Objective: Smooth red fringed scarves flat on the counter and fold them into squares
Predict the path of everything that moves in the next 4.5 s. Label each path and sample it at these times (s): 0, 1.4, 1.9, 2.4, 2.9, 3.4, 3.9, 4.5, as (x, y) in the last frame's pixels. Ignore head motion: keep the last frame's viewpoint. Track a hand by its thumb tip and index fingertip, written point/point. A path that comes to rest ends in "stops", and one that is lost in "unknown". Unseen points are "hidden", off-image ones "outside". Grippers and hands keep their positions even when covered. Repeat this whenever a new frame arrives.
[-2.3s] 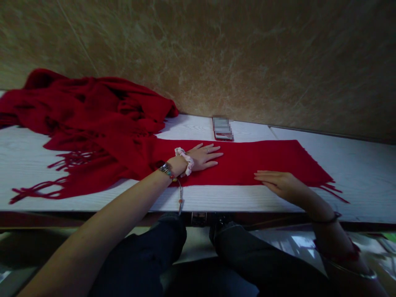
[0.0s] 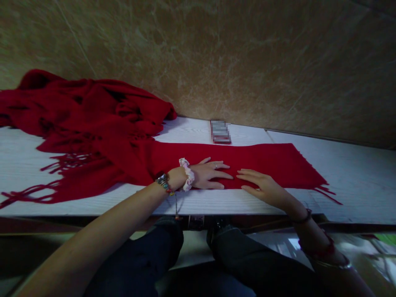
left hand: (221, 189)/(232, 184) (218, 192)/(227, 178) (223, 173)/(223, 157) unknown
right hand: (242, 183)/(233, 174) (249, 189)/(246, 192) (237, 168)/(235, 155) (262, 161)/(262, 150) (261, 157)/(261, 147) (231, 166)/(228, 154) (248, 151)/(248, 139) (275, 145)/(276, 138)

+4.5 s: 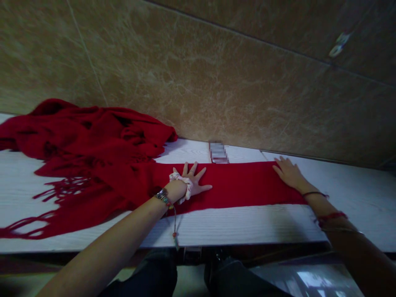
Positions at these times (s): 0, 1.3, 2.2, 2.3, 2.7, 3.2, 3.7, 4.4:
left hand: (211, 186)/(204, 169) (143, 187)/(153, 171) (145, 189)/(169, 183) (145, 188)/(162, 183) (122, 191)/(134, 189) (107, 189)/(123, 190) (117, 187)/(125, 192) (116, 201)/(122, 208)
right hand: (272, 166)/(272, 159) (187, 213)/(184, 193) (193, 207)/(180, 204) (192, 207)/(180, 202) (203, 205)/(186, 199) (203, 207)/(185, 203) (200, 209)/(184, 204) (196, 214)/(183, 206)

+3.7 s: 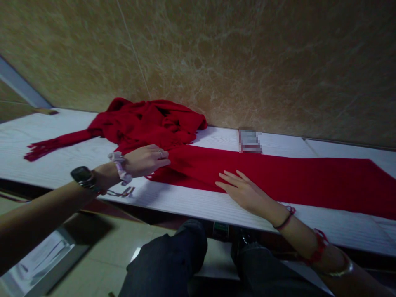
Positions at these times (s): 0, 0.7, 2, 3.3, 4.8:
left hand: (162, 165)/(168, 169) (163, 175)/(167, 181) (197, 178)/(204, 167) (217, 167)/(217, 157) (222, 163)/(222, 154)
right hand: (230, 191)/(215, 185) (226, 195)/(214, 186) (225, 195)/(216, 183) (281, 176)/(277, 165) (326, 158)/(323, 152)

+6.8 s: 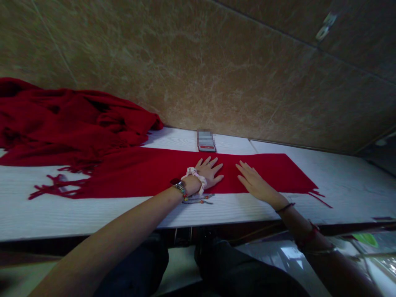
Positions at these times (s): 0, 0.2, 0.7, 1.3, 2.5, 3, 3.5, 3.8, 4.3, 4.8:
left hand: (223, 175)/(221, 165) (205, 175)/(204, 164) (189, 173)/(187, 161) (169, 165)/(154, 155) unknown
right hand: (238, 177)/(234, 165) (223, 177)/(220, 166) (191, 169)/(187, 157) (195, 168)/(194, 158) stops

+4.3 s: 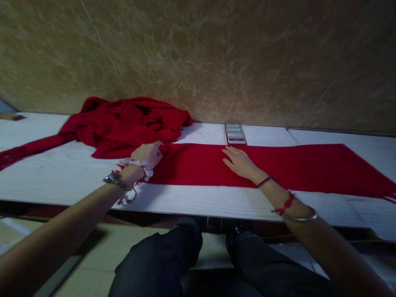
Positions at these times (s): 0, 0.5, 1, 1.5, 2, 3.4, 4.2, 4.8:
left hand: (161, 155)/(165, 147) (159, 142)/(157, 138) (159, 140)/(163, 133) (167, 154)/(170, 148) (163, 152)/(157, 141) (161, 154)/(166, 146) (155, 150)/(161, 147) (151, 146)/(157, 144)

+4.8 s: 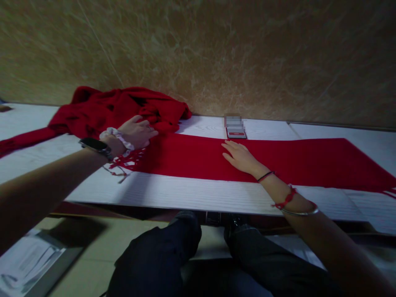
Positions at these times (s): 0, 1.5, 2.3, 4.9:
left hand: (148, 140)/(154, 137) (146, 147)/(151, 143) (139, 148)/(143, 143) unknown

